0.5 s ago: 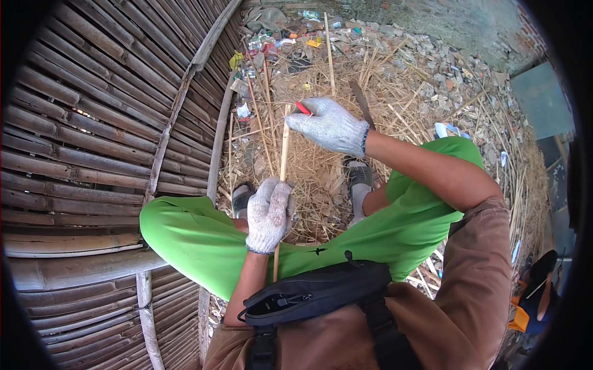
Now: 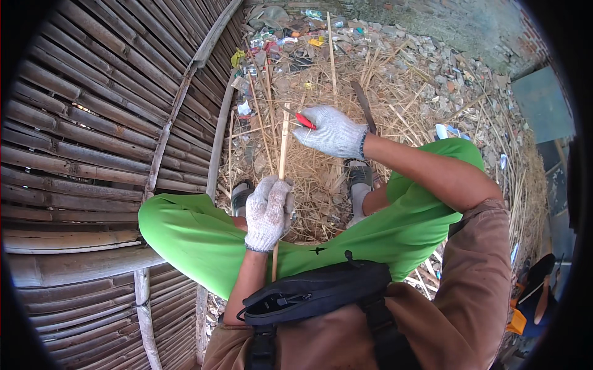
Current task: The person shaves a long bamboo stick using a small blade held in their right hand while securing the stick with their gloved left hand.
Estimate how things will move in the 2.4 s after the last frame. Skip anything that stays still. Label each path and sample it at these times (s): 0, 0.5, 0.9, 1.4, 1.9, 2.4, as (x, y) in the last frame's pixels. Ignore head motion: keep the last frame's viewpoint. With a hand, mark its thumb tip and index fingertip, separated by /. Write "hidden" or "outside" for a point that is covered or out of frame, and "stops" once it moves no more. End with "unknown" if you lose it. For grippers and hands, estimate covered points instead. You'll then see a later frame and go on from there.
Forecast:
long thin bamboo stick: (281, 179) (268, 179) (272, 178) stops
small red-handled knife: (304, 120) (290, 141) (290, 136) (295, 120) (292, 131) (321, 79)
left hand: (283, 183)/(290, 185) (266, 182)/(277, 184) (269, 181)/(282, 185) (270, 184)/(284, 191) (277, 181)/(290, 187) (277, 184)/(286, 189)
right hand: (294, 133)/(309, 130) (287, 153)/(302, 142) (287, 148)/(304, 137) (291, 131)/(310, 126) (291, 143)/(309, 132) (316, 82)/(330, 83)

